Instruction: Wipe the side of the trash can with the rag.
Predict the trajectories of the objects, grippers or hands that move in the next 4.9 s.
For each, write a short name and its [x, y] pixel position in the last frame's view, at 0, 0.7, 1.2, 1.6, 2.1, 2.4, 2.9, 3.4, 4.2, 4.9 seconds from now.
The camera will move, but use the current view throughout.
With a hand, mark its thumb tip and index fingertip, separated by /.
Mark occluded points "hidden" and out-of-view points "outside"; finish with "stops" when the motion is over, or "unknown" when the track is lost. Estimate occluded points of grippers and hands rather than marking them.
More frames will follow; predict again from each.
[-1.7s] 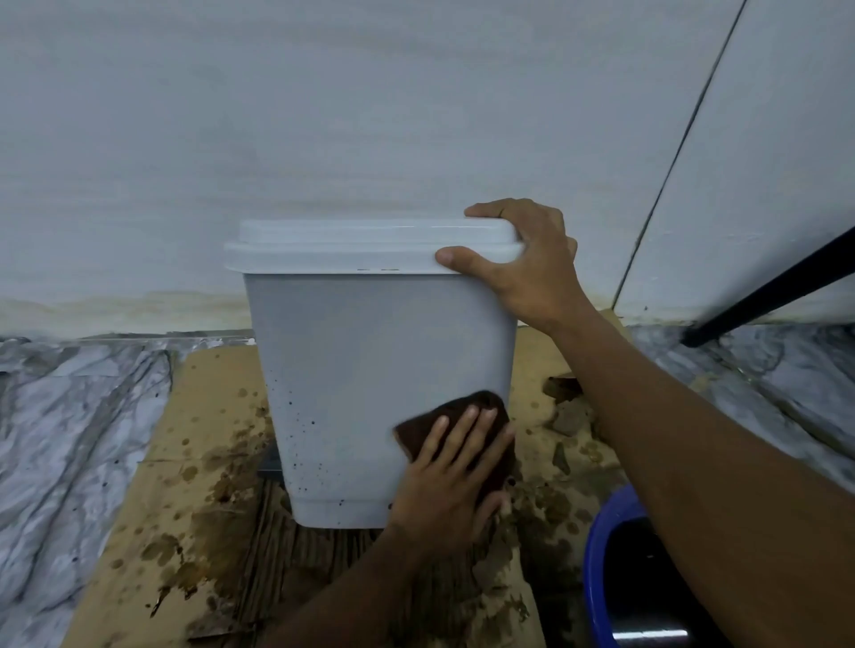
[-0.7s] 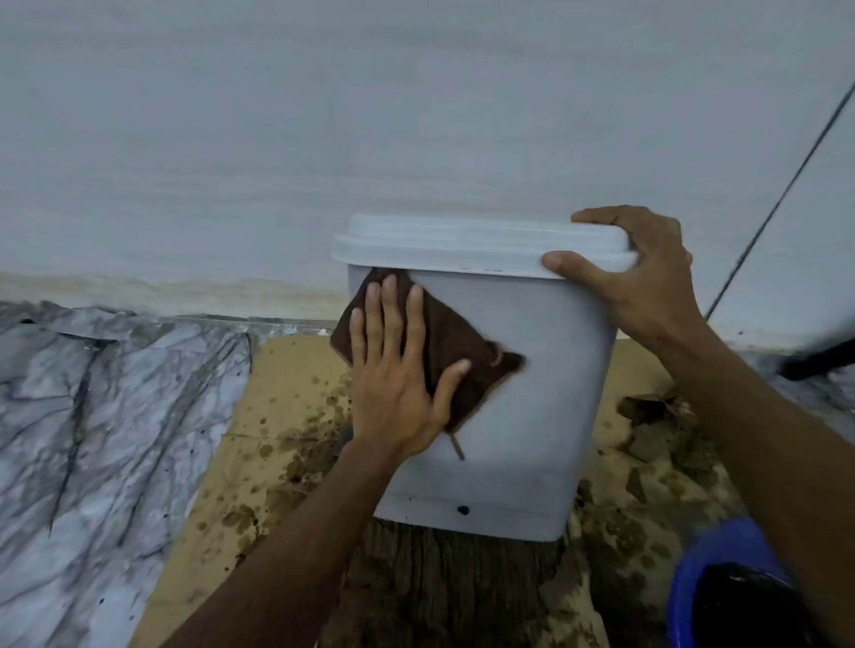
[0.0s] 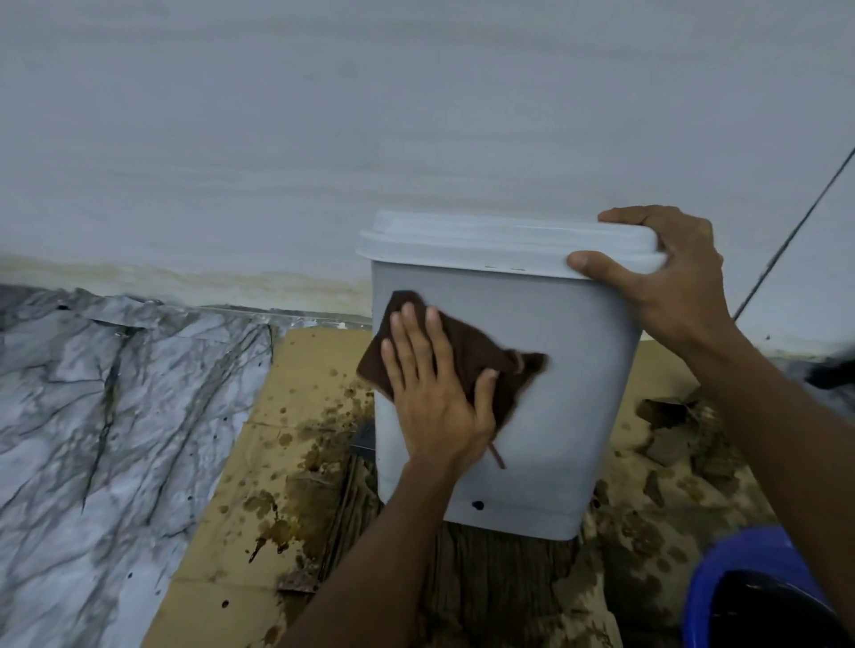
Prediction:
white lidded pedal trash can: [501, 374] [499, 371] [500, 374] [500, 376] [498, 371] [497, 368] [501, 378] [503, 390] [507, 480] [513, 485]
dark brown rag: [448, 363] [434, 435] [439, 430] [477, 469] [560, 458] [544, 382] [473, 434] [376, 368] [446, 360] [450, 391]
left hand: [485, 358]/[419, 311] [450, 410]/[381, 401] [464, 408]/[395, 387] [501, 428]/[425, 443] [567, 510]/[613, 470] [570, 417]/[586, 341] [476, 463]/[520, 415] [349, 371]/[335, 338] [471, 394]/[489, 304] [489, 445]/[486, 312]
right hand: [581, 245]/[604, 215] [578, 249]/[604, 219] [579, 253]/[605, 223] [580, 254]/[608, 225] [583, 253]/[608, 224] [583, 250]/[608, 220] [585, 261]/[611, 228] [597, 300]/[624, 251] [621, 460]/[634, 332] [638, 483]/[642, 349]

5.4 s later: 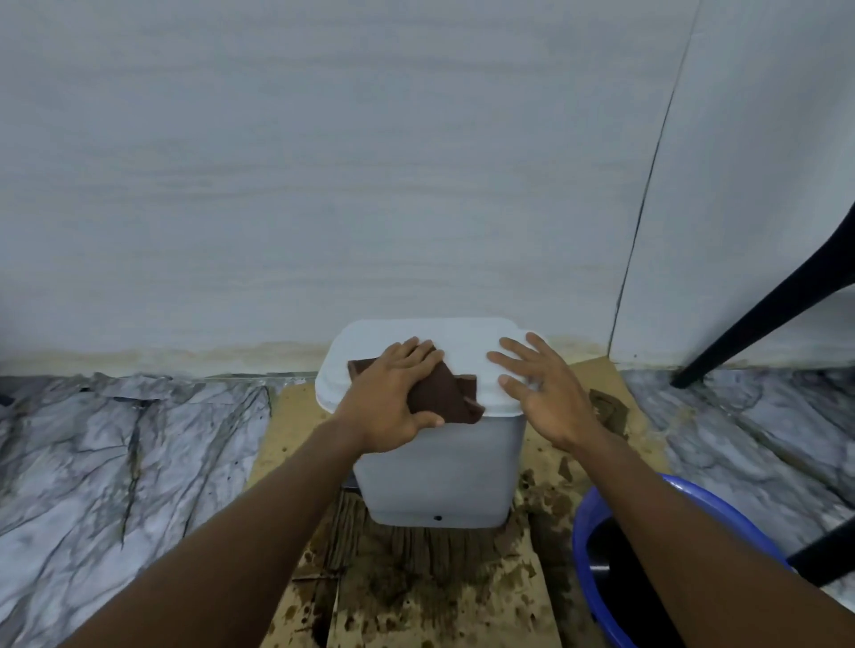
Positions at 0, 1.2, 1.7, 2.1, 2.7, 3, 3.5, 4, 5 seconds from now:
white lidded pedal trash can: [434, 421] [433, 391] [433, 381] [432, 380] [434, 380] [435, 380] [435, 382] [433, 389] [425, 413]
dark brown rag: [425, 387] [412, 382] [472, 385] [415, 381] [433, 460] [418, 384] [386, 378] [372, 296] [395, 343]
left hand: [448, 413]/[440, 342] [429, 395]/[422, 351] [492, 403]/[483, 362] [438, 391]/[420, 353] [443, 479]/[458, 443] [439, 393]/[427, 357] [401, 385]/[387, 351] [362, 292]/[364, 278] [421, 335]/[402, 312]
right hand: [499, 375]/[487, 351] [494, 316]/[484, 307] [484, 293]/[482, 287] [483, 290]/[482, 283] [473, 301]/[485, 287] [470, 298]/[485, 285] [471, 304]/[485, 288] [473, 345]/[489, 316] [447, 410]/[474, 343]

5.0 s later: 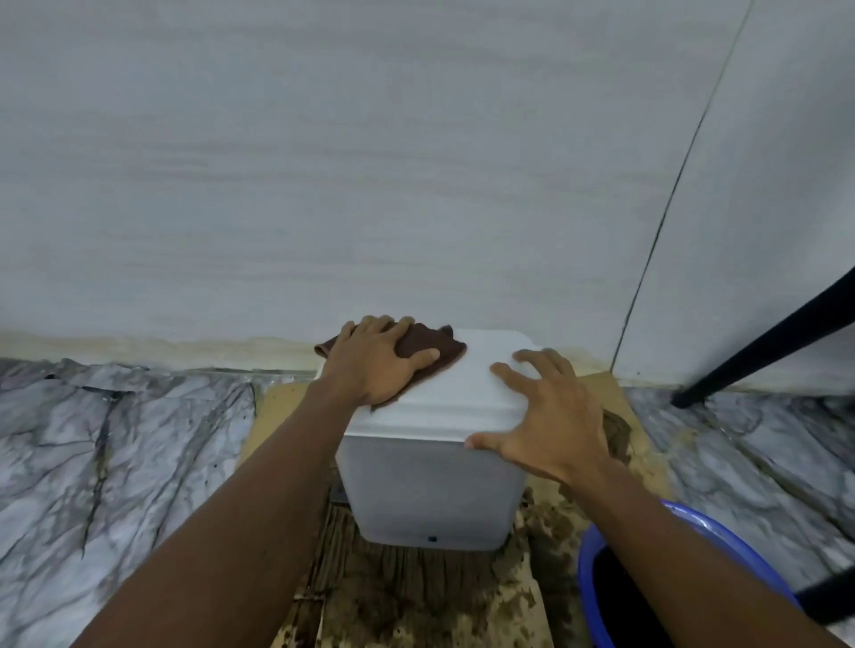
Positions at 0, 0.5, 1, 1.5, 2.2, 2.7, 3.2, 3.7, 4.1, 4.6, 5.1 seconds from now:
white lidded pedal trash can: [436, 434] [436, 434] [436, 448] [430, 454] [435, 471] [431, 483] [423, 416] [419, 388] stops
dark brown rag: [403, 353] [403, 349] [398, 378] [393, 400] [409, 416] [418, 463] [393, 346] [420, 344] [410, 344] [384, 337] [424, 369]
left hand: [434, 347]/[411, 319] [437, 341]/[406, 320] [426, 368]/[397, 357] [412, 382]/[375, 397] [421, 399]/[369, 408] [429, 444]/[410, 386] [408, 358]/[400, 310] [450, 361]/[447, 317] [439, 356]/[430, 311] [382, 327]/[359, 300] [448, 387]/[456, 341]
right hand: [465, 437]/[492, 360] [476, 448]/[476, 358] [484, 443]/[475, 346] [487, 408]/[465, 349] [509, 424]/[478, 370] [457, 537]/[452, 386] [443, 337]/[449, 298] [434, 280]/[446, 254] [430, 282]/[441, 259] stops

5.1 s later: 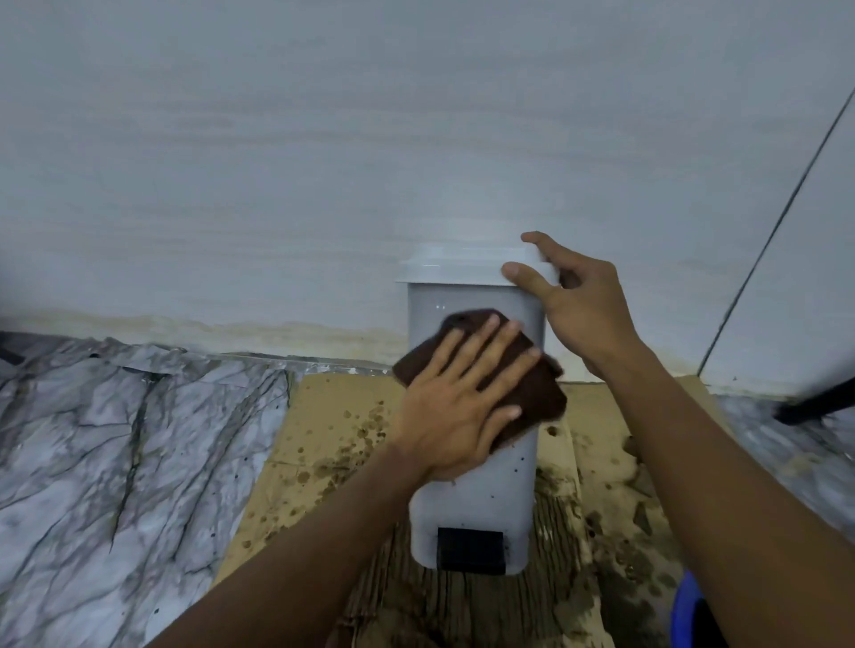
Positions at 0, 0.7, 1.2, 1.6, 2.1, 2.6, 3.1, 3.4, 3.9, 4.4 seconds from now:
dark brown rag: [484, 374] [483, 440] [514, 477] [521, 458] [515, 448] [494, 448] [474, 461] [454, 469] [427, 480] [426, 480]
left hand: [514, 400]/[526, 341] [490, 474]/[524, 434] [519, 537]/[526, 497] [511, 523]/[515, 471] [506, 515]/[524, 458] [511, 494]/[540, 435] [486, 511]/[510, 436] [462, 495]/[443, 429] [442, 492]/[396, 432] [448, 493]/[407, 432]
right hand: [505, 261]/[515, 235] [517, 261]/[529, 235] [494, 263]/[509, 236] [501, 264]/[515, 237] [498, 264]/[512, 237] [499, 263]/[511, 237] [507, 262]/[520, 236] [510, 266]/[520, 239] [511, 268]/[523, 240] [519, 271]/[529, 243]

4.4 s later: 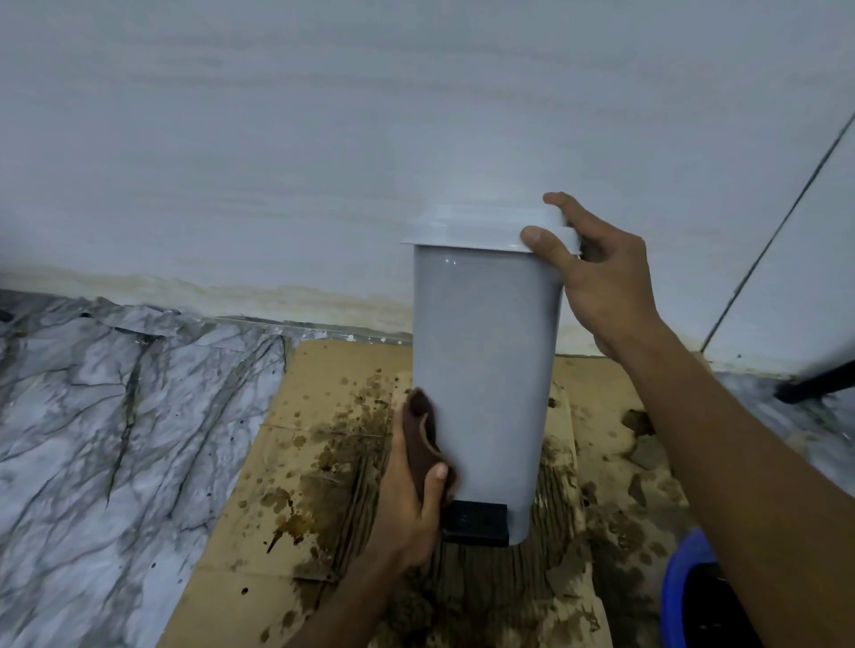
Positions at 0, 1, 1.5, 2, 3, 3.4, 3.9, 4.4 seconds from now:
white lidded pedal trash can: [484, 371] [487, 402] [490, 443] [479, 468] [486, 417] [491, 408] [509, 412] [511, 402]
dark brown rag: [425, 444] [416, 319] [469, 324] [453, 341] [431, 283] [410, 252] [415, 305] [495, 338]
left hand: [447, 457]/[407, 396] [392, 303]/[394, 289] [473, 316]/[472, 327] [449, 335]/[417, 292] [442, 289]/[416, 252] [421, 257]/[401, 236] [436, 303]/[379, 266] [517, 355]/[522, 295]
right hand: [533, 226]/[543, 197] [533, 267]/[550, 225] [538, 455]/[559, 361] [537, 391]/[566, 365] [554, 378]/[592, 349] [560, 383]/[600, 353] [612, 319]/[629, 288] [638, 320]/[636, 290]

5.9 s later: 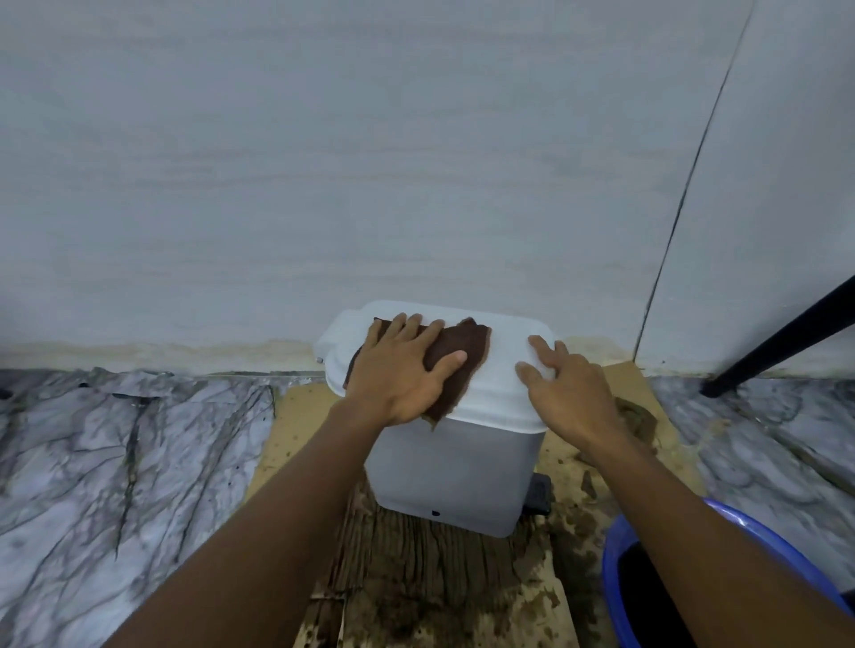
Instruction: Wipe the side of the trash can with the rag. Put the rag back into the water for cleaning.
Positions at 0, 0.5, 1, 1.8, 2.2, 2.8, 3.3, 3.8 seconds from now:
dark brown rag: [434, 361] [387, 353] [445, 383] [461, 411] [553, 427] [770, 512] outside outside
left hand: [458, 346]/[441, 317] [413, 341]/[379, 325] [442, 353]/[440, 331] [443, 406]/[439, 382] [516, 398]/[516, 387] [837, 503]/[802, 488] [710, 647]/[736, 635] outside
right hand: [522, 358]/[530, 331] [526, 364]/[541, 338] [514, 361]/[513, 329] [476, 394]/[474, 376] [594, 384]/[597, 373] [830, 478]/[782, 446] outside outside

